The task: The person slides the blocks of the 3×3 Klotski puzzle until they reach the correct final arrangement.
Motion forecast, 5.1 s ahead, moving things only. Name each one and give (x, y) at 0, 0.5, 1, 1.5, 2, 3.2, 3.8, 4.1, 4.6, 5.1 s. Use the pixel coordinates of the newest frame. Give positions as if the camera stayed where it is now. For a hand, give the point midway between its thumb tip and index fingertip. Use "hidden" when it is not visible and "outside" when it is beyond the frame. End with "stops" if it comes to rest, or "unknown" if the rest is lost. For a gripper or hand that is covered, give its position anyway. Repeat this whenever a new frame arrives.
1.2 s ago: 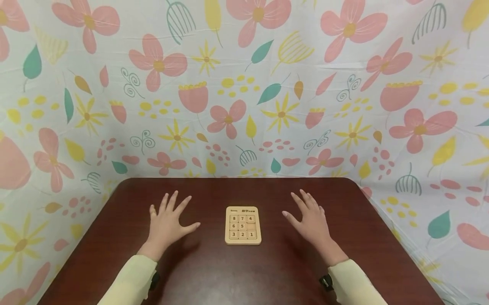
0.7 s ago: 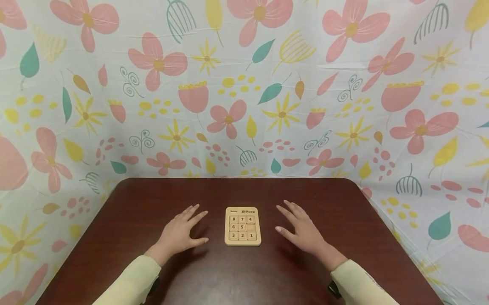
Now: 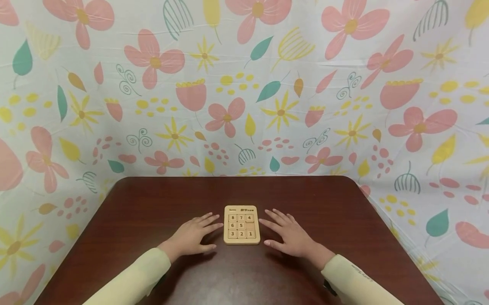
right hand: (270, 231) (269, 234) (268, 239) (267, 243) (264, 244) (263, 241) (262, 242) (261, 240) (261, 235) (261, 233)

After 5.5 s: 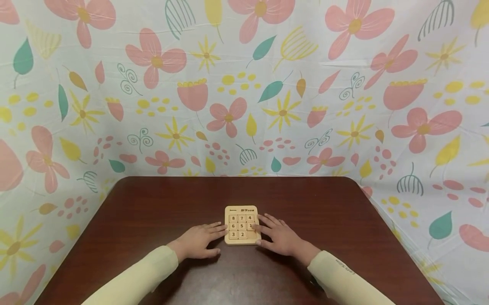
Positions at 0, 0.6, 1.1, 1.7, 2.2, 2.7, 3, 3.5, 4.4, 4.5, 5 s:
right hand: (262, 234) (255, 245) unknown

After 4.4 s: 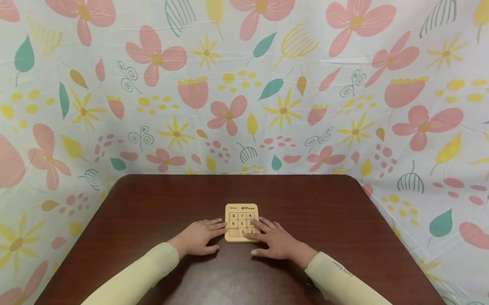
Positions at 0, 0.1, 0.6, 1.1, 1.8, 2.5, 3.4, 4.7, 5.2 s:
right hand: (255, 244) (255, 244) (256, 243) (246, 234) (245, 237) (246, 242) (245, 224) (244, 231) (245, 232)

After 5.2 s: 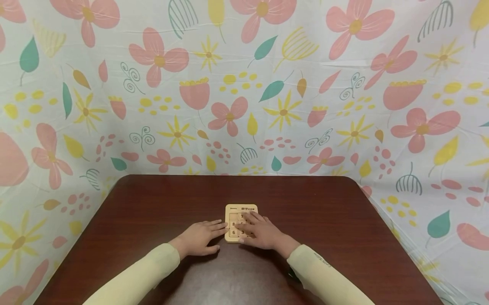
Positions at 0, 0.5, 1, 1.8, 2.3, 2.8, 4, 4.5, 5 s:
right hand: (245, 233) (252, 226) (251, 224) (244, 225) (254, 221) (264, 223) (255, 224) unknown

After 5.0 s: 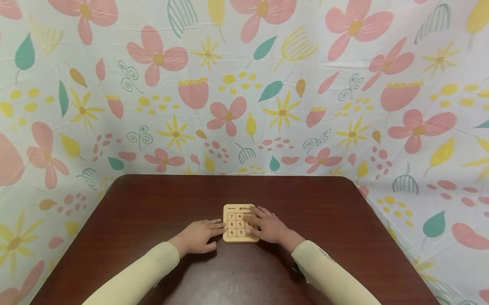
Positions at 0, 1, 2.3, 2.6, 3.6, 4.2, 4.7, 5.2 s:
right hand: (253, 224) (264, 234) (261, 231) (261, 229) unknown

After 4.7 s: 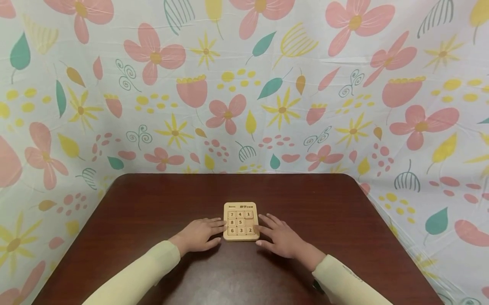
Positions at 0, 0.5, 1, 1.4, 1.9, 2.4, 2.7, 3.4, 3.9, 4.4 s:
right hand: (263, 234) (262, 242) (260, 244) (261, 244) (260, 241) (259, 237) (258, 234) (260, 233) (253, 240) (253, 241)

